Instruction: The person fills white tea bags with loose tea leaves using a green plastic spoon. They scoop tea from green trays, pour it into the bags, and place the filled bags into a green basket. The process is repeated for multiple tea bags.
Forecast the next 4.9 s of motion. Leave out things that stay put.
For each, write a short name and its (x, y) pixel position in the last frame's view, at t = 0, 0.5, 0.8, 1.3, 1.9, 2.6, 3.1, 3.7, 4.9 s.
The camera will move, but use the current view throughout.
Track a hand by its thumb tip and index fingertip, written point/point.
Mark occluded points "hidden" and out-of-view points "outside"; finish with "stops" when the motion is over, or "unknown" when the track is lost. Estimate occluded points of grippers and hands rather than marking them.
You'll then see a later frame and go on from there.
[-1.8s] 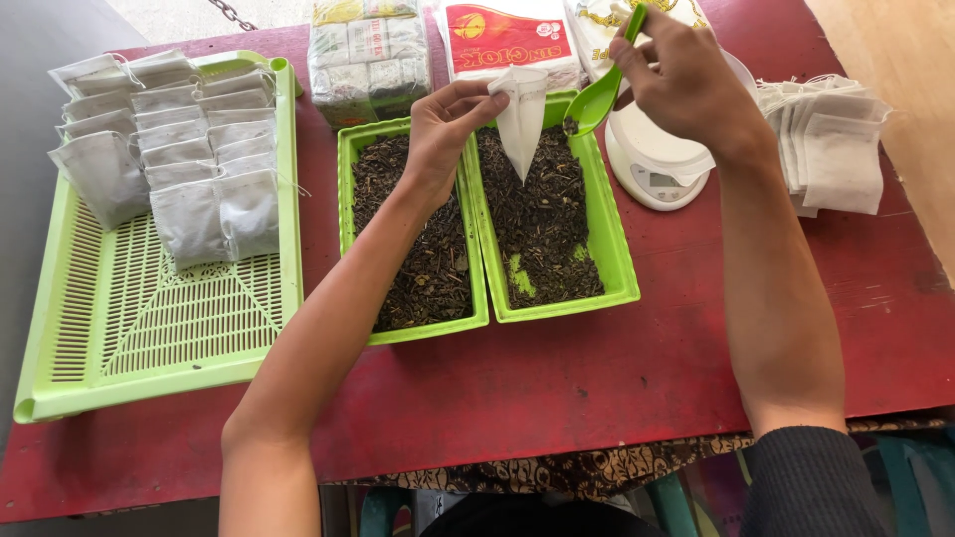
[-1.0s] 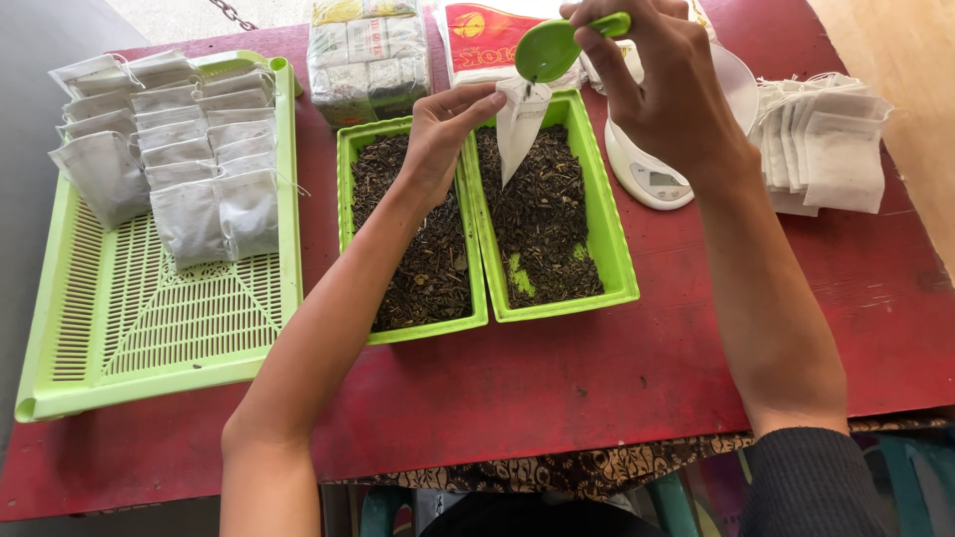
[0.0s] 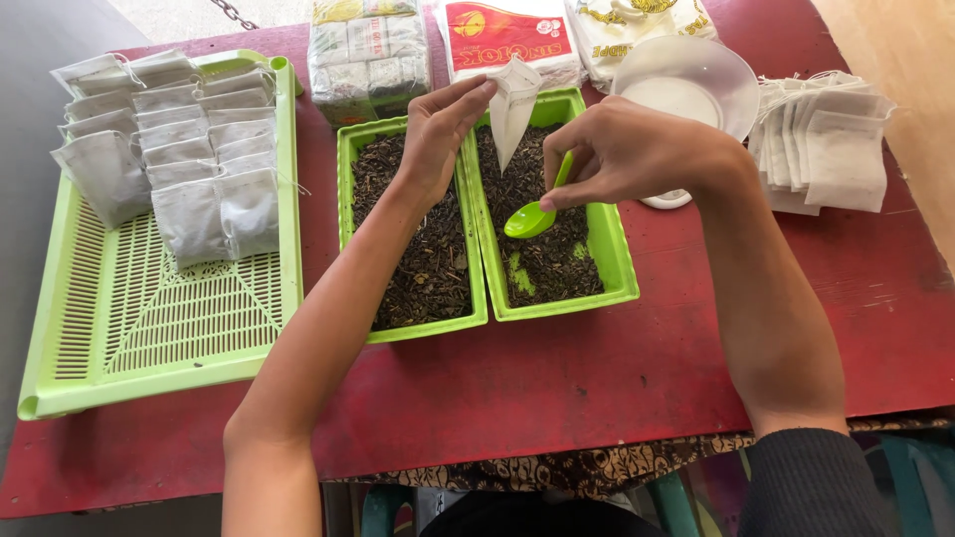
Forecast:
green plastic spoon: (545, 206) (570, 237) (576, 248) (568, 235) (547, 251) (546, 242) (551, 237) (577, 188) (585, 79)
white drawstring tea bag: (510, 109) (514, 110) (515, 110) (517, 111) (516, 112) (518, 113) (517, 113) (516, 114) (525, 142)
left hand: (492, 94)/(496, 79) (497, 94)/(501, 81) (498, 95)/(501, 81) (501, 95)/(504, 82) (501, 96)/(504, 82) (502, 95)/(505, 83) (501, 96)/(504, 83) (499, 97)/(501, 85) (510, 116)/(511, 106)
right hand: (547, 212)/(557, 200) (582, 226)/(583, 232) (587, 238)/(581, 249) (586, 232)/(574, 236) (573, 251)/(600, 243) (578, 254)/(602, 250) (601, 247)/(608, 256) (603, 209)/(601, 185) (610, 105)/(608, 53)

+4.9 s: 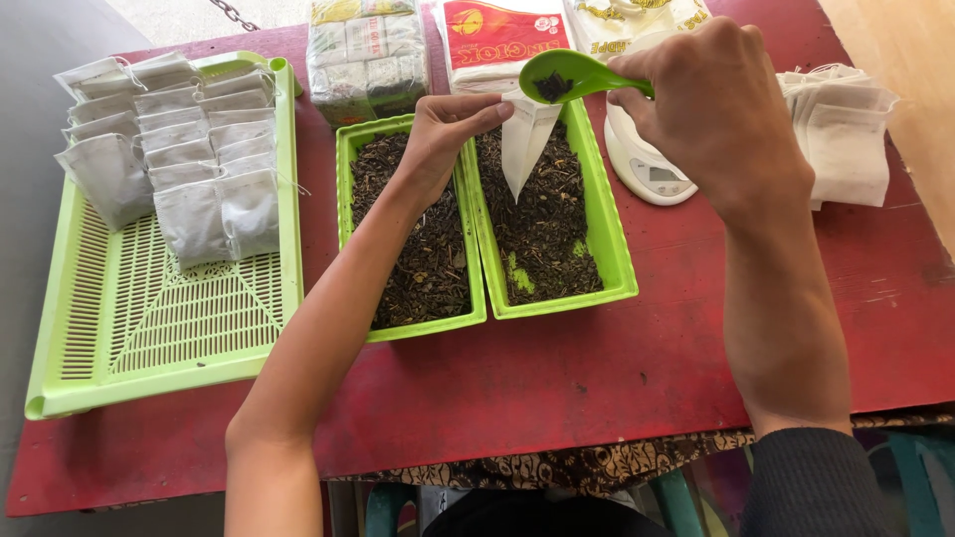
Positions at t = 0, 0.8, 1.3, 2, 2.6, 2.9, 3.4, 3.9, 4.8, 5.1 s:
green plastic spoon: (582, 76) (603, 62) (572, 175) (557, 190) stops
white drawstring tea bag: (524, 140) (510, 110) (497, 117) (495, 112) (503, 61) (513, 64) (521, 80) (515, 82) (526, 85) (523, 83)
left hand: (508, 115)/(509, 104) (482, 94)/(489, 85) (475, 91)/(475, 80) (474, 87)/(488, 82) (513, 117)/(518, 122) (515, 119)/(518, 124) (517, 140)/(524, 104) (512, 134)/(514, 127) (517, 144)/(508, 141) (518, 139)/(505, 141)
right hand: (608, 102)/(605, 50) (616, 61)/(628, 40) (554, 155)/(573, 153) (520, 136)/(517, 129) (531, 99)/(544, 92) (531, 127)/(522, 111) (530, 123)/(528, 115) (525, 136)/(521, 119) (530, 123)/(522, 131) (523, 145)/(523, 129)

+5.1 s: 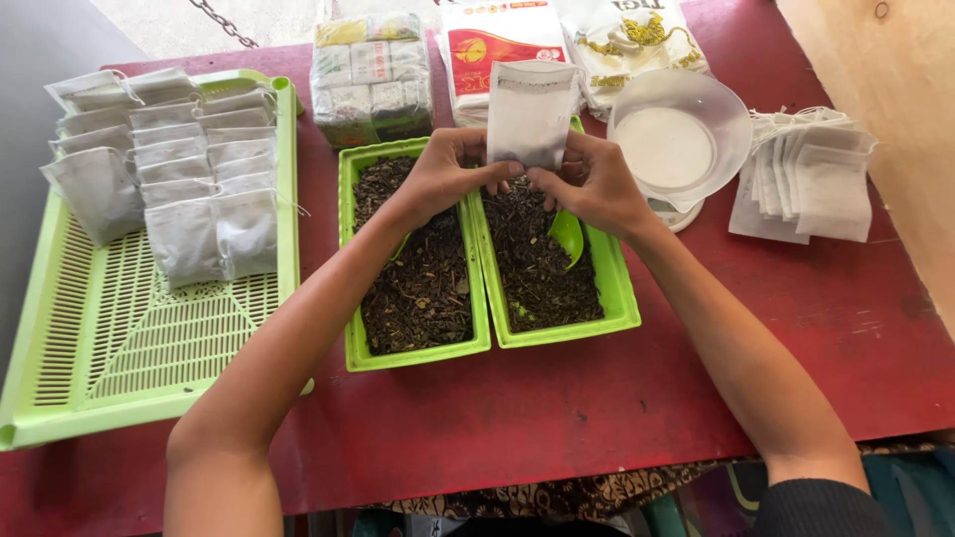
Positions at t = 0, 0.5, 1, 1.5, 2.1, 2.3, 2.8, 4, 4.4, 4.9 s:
white drawstring tea bag: (530, 116) (537, 136) (539, 123) (540, 108) (509, 143) (533, 150) (510, 162) (529, 166) (525, 184) (503, 124)
left hand: (525, 171)/(511, 171) (527, 178)/(515, 162) (525, 180)/(516, 169) (523, 169)/(520, 142) (515, 163)/(511, 148) (514, 167)/(511, 142) (510, 160)/(509, 132) (518, 180)/(516, 146) (522, 186)/(522, 155) (509, 143)/(510, 148)
right hand: (527, 175)/(528, 159) (527, 173)/(523, 157) (535, 164)/(526, 165) (540, 164)/(533, 144) (535, 163)/(526, 150) (537, 162)/(533, 171) (538, 162)/(523, 133) (531, 174)/(521, 155) (526, 174)/(518, 165) (520, 175)/(525, 130)

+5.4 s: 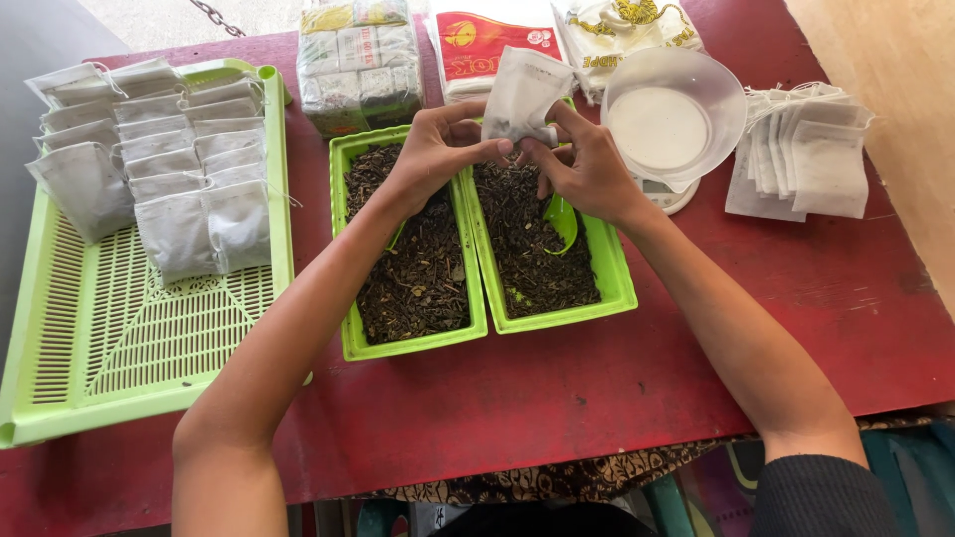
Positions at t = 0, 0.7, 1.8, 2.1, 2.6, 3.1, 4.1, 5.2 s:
white drawstring tea bag: (524, 98) (524, 117) (528, 130) (522, 143) (522, 151) (524, 152) (531, 134) (512, 136)
left hand: (509, 150)/(514, 110) (510, 153)/(503, 152) (513, 144)/(513, 138) (520, 181)/(515, 153) (507, 160)/(509, 155) (510, 160)/(509, 152) (519, 178)/(517, 148) (506, 158)/(503, 151)
right hand: (521, 145)/(519, 129) (521, 150)/(523, 148) (527, 139)/(520, 139) (529, 143)/(535, 157) (526, 159)/(529, 155) (515, 163)/(519, 158) (528, 124)/(551, 164) (537, 136)/(525, 129)

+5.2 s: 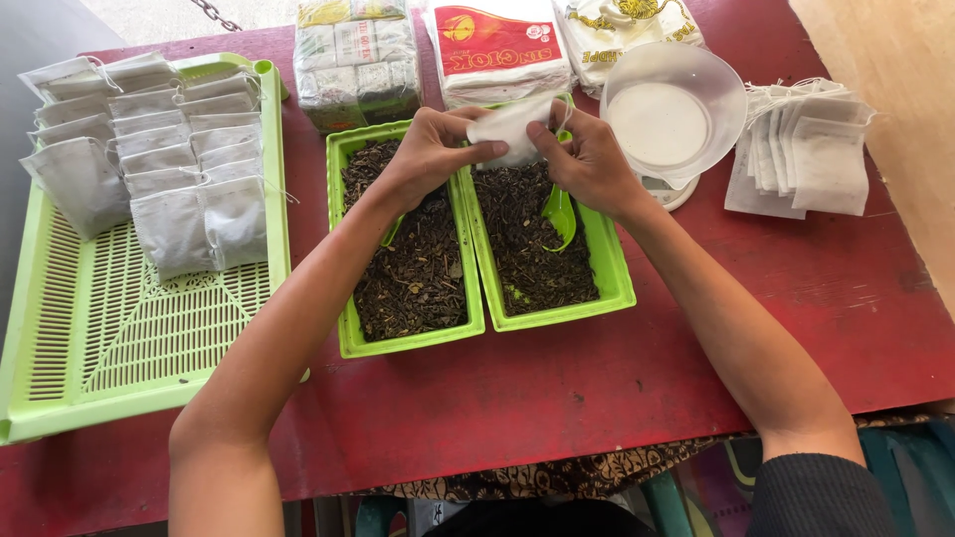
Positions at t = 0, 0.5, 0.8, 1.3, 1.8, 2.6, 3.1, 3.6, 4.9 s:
white drawstring tea bag: (512, 131) (509, 122) (521, 137) (525, 146) (531, 145) (516, 151) (522, 140) (533, 128) (504, 131)
left hand: (505, 153)/(502, 146) (502, 146)/(508, 133) (506, 149)/(509, 141) (505, 152)/(506, 144) (510, 160)/(480, 133) (497, 131)/(500, 132) (502, 146)/(505, 113) (482, 127)/(462, 145) (484, 115)/(489, 93)
right hand: (537, 131)/(524, 124) (525, 135)/(510, 113) (520, 155)/(529, 136) (512, 164)/(517, 137) (520, 143)/(549, 138) (525, 145)/(533, 143) (524, 139)/(553, 136) (539, 118)/(563, 124) (565, 184)/(553, 137)

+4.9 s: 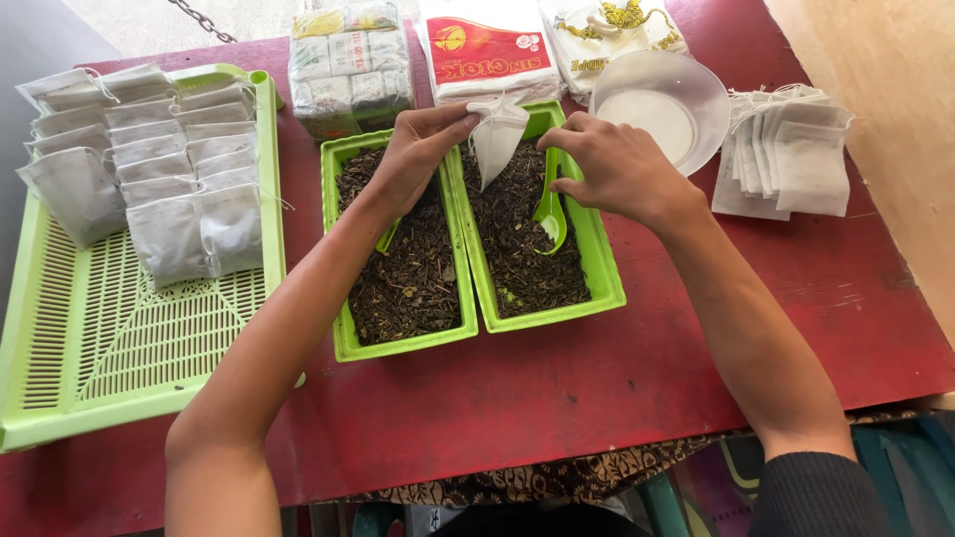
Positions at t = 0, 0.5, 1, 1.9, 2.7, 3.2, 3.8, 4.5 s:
green plastic spoon: (549, 201) (546, 198) (552, 177) (549, 124) (574, 110) (580, 71) (542, 95) (568, 166)
left hand: (477, 121)/(482, 101) (476, 123)/(479, 102) (478, 123)/(481, 101) (477, 130)/(488, 120) stops
right hand: (557, 189)/(545, 142) (540, 176)/(535, 136) (546, 160)/(531, 118) (555, 113)/(561, 109) (596, 74)/(600, 77) (625, 35)/(635, 38) (560, 110)/(565, 100) (544, 149)/(567, 126)

